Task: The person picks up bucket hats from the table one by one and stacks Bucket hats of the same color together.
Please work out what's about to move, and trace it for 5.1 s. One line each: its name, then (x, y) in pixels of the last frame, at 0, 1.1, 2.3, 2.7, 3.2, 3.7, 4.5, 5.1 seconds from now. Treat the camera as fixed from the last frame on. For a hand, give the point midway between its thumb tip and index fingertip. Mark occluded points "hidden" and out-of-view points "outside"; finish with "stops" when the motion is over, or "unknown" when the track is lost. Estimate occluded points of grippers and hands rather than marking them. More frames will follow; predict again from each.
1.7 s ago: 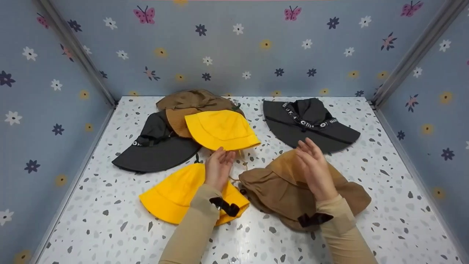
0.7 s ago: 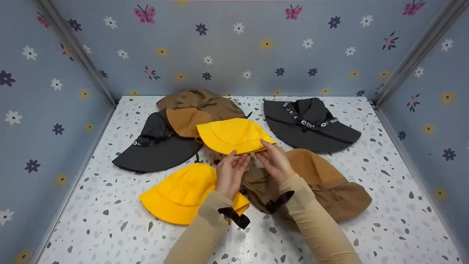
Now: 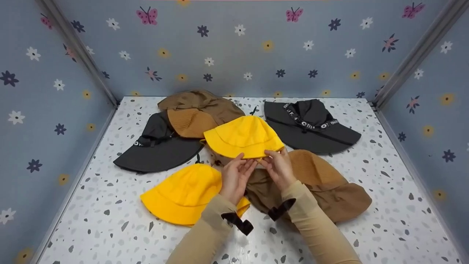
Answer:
yellow bucket hat with green sprout: (244, 136) (252, 129) (246, 142) (247, 137) (237, 140) (223, 146) (209, 164) (200, 169)
left hand: (239, 152) (224, 144) (216, 140) (199, 131) (180, 131) (161, 136) (161, 158) (153, 165)
right hand: (264, 141) (278, 141) (275, 153) (278, 149) (271, 150) (259, 154) (247, 159) (240, 166)

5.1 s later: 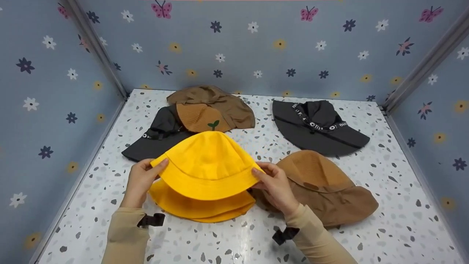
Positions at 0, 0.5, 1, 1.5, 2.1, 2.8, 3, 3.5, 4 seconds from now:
yellow bucket hat with green sprout: (208, 164) (207, 176) (203, 182) (205, 185) (204, 186) stops
left hand: (161, 158) (162, 163) (161, 169) (164, 171) (165, 174) (166, 177) (166, 176) (168, 175) (193, 156)
right hand: (247, 163) (242, 171) (235, 178) (233, 180) (231, 183) stops

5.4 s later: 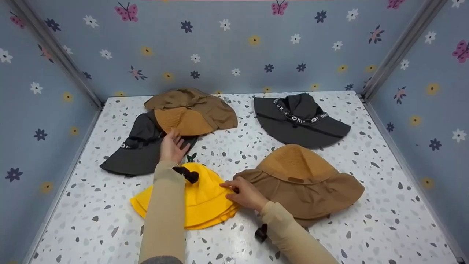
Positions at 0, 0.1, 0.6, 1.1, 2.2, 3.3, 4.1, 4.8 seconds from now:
brown knit-crown bucket hat with bow: (190, 111) (189, 112) (188, 121) (194, 122) (216, 126) (232, 130) (229, 131) (224, 135)
left hand: (169, 126) (168, 125) (165, 133) (170, 133) (187, 125) (197, 131) (219, 135) (205, 132)
right hand: (218, 187) (218, 187) (218, 187) (218, 186) (234, 151) (243, 147) (237, 149) (249, 141)

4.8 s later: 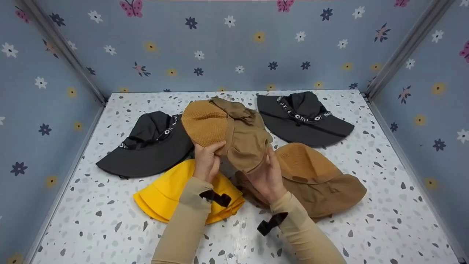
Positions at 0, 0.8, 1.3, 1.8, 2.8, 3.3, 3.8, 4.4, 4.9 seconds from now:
brown knit-crown bucket hat with bow: (228, 132) (237, 136) (241, 135) (253, 127) (264, 125) (261, 125) (254, 130) stops
left hand: (209, 129) (212, 134) (211, 133) (208, 128) (223, 133) (216, 132) (208, 132) (206, 135) (204, 134)
right hand: (253, 138) (259, 134) (255, 148) (257, 144) (262, 139) (264, 138) (276, 135) (284, 131) (281, 136)

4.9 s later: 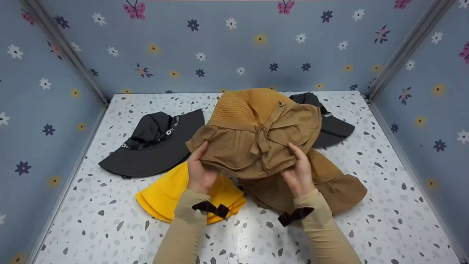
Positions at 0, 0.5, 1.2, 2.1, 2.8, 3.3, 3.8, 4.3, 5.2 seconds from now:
brown knit-crown bucket hat with bow: (255, 133) (255, 132) (253, 132) (253, 133) (256, 139) (261, 140) (271, 147) (284, 153) (309, 169)
left hand: (206, 134) (206, 135) (222, 137) (219, 137) (220, 140) (220, 138) (219, 135) (219, 134) (242, 148)
right hand: (282, 136) (282, 137) (277, 140) (279, 138) (299, 136) (303, 140) (317, 139) (333, 143) (368, 157)

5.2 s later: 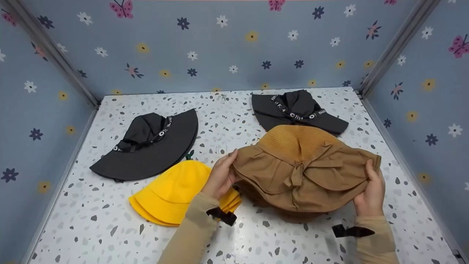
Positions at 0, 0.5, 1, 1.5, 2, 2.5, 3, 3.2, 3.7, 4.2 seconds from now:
brown knit-crown bucket hat with bow: (304, 167) (306, 171) (302, 173) (301, 173) (300, 174) (300, 174) (300, 175) (301, 174) (297, 175) (294, 177)
left hand: (236, 148) (239, 152) (235, 156) (236, 156) (236, 157) (234, 155) (248, 158) (255, 158) (265, 162) (263, 166)
right hand: (362, 153) (361, 161) (353, 165) (350, 167) (348, 168) (352, 171) (358, 166) (352, 159) (318, 155) (312, 162)

